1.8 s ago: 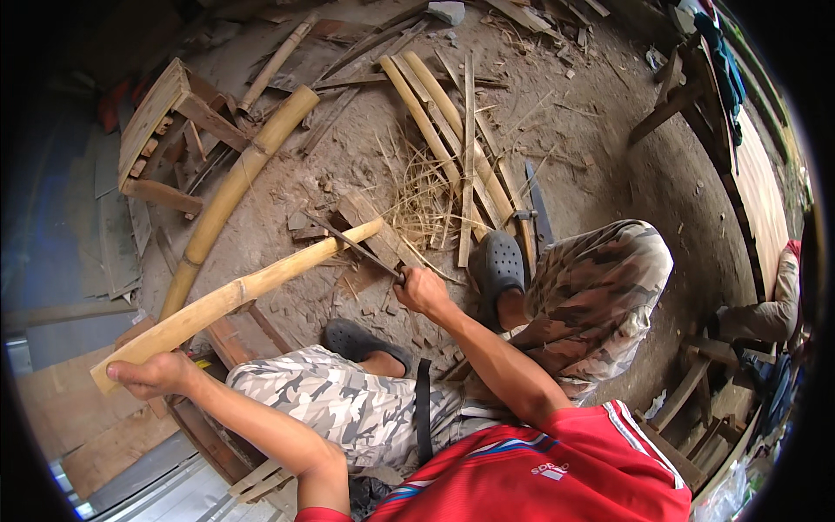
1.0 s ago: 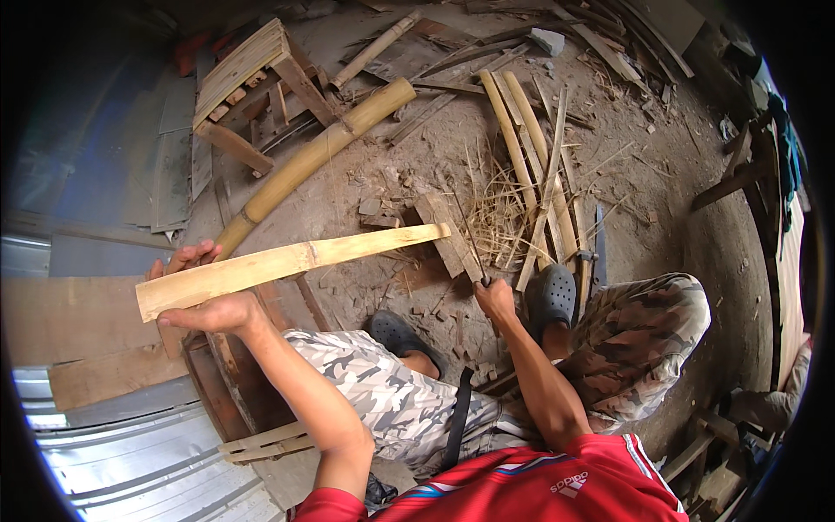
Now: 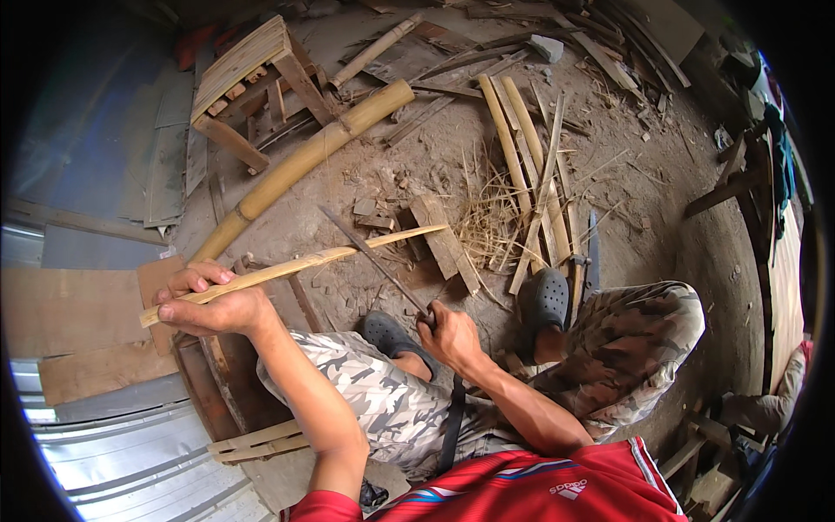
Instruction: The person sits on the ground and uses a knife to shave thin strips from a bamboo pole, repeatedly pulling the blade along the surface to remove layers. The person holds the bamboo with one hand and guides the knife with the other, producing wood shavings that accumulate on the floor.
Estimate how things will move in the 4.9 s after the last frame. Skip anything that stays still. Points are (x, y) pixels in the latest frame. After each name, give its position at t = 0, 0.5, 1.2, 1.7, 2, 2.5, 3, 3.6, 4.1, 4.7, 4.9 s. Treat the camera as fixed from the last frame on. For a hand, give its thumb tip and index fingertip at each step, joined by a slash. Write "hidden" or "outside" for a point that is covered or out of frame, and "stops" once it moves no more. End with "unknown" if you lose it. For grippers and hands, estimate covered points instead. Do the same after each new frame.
flat bamboo strip: (298, 265) (310, 255) (313, 230) (323, 229) (355, 183) (473, 97) (449, 105) (418, 220) (427, 243) (414, 248) (417, 249)
long machete knife: (382, 266) (454, 263) (528, 140) (405, 181) (421, 132) (531, 72) (551, 53) (438, 143) (447, 197) (451, 183) (475, 118)
left hand: (154, 316)/(189, 288) (146, 304)/(181, 276) (172, 311)/(185, 257) (162, 227)/(209, 186) (162, 88)/(236, 73) (448, 172)/(428, 157) (440, 161)/(407, 145) (412, 299)/(395, 280) (415, 321)/(405, 294) (404, 328)/(399, 307) (405, 332)/(401, 316)
right hand: (422, 322)/(433, 319) (462, 306)/(469, 308) (495, 172)/(499, 183) (432, 260)/(445, 247) (423, 239)/(442, 224) (470, 153)/(488, 158) (520, 134)/(528, 148) (510, 176)/(519, 178) (522, 188)/(530, 195) (515, 165)/(519, 166) (535, 141)/(541, 148)

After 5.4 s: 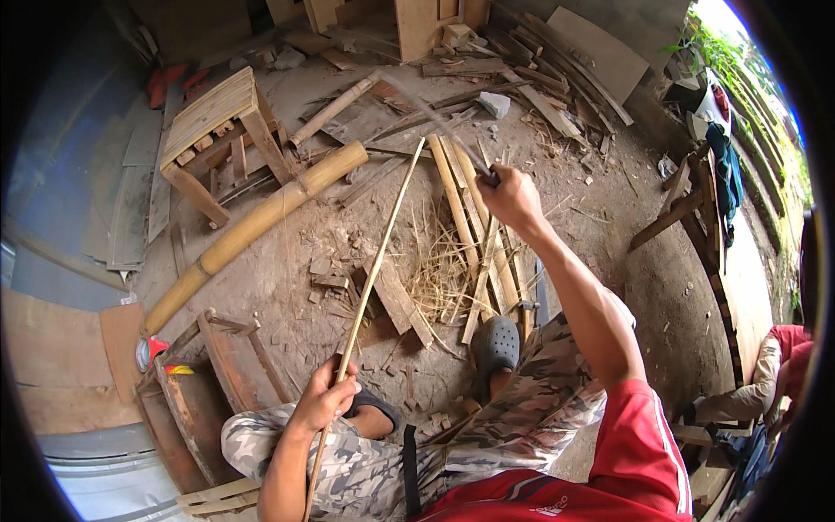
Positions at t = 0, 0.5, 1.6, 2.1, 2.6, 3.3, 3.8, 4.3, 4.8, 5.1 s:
flat bamboo strip: (360, 311) (371, 309) (357, 307) (356, 312) (356, 323) (356, 324) stops
long machete knife: (444, 128) (414, 174) (404, 194) (477, 124) (365, 285) (352, 271) (344, 349) (370, 239) (374, 226) (390, 196)
left hand: (356, 388)/(354, 376) (359, 396)/(361, 383) (359, 393)/(350, 382) (363, 384)/(350, 381) (366, 371)/(351, 357) (366, 370)/(366, 377) (363, 368)/(362, 373) (365, 374)/(363, 381) (357, 376)/(356, 380) (359, 379)/(358, 386)
right hand: (484, 182)/(487, 187) (471, 197)/(479, 200) (470, 196)/(472, 196) (505, 171)/(511, 174) (434, 282)/(441, 276) (417, 275)/(428, 273) (408, 320)/(417, 315) (431, 245)/(439, 246) (437, 231)/(439, 233) (444, 213)/(449, 217)

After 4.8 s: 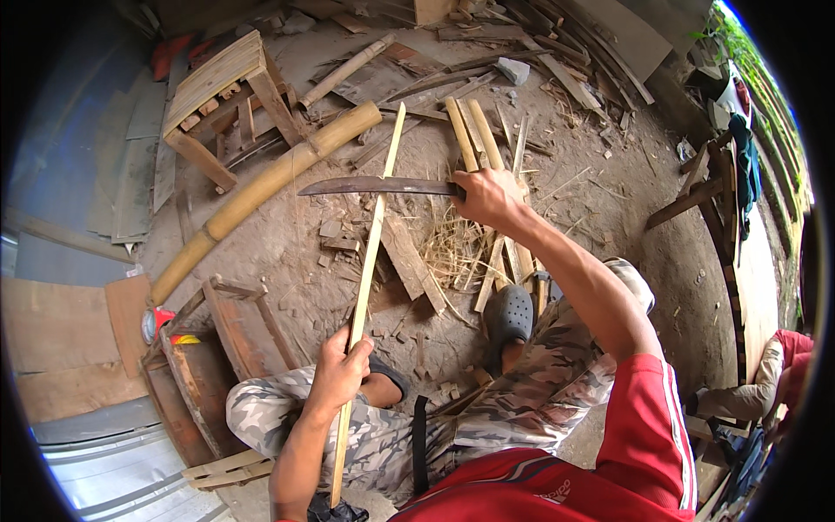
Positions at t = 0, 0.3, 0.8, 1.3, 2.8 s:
flat bamboo strip: (363, 294) (367, 294) (367, 293) (358, 292) (222, 369)
long machete knife: (391, 185) (409, 155) (413, 148) (448, 100) (170, 274)
left hand: (370, 342)/(369, 347) (372, 346)/(370, 353) (367, 353)/(366, 359) (362, 315)/(376, 312) (200, 358)/(208, 332)
right hand: (458, 193)/(460, 195) (466, 175)/(471, 179) (473, 161)/(475, 164) (469, 153)/(489, 170) (230, 300)/(254, 288)

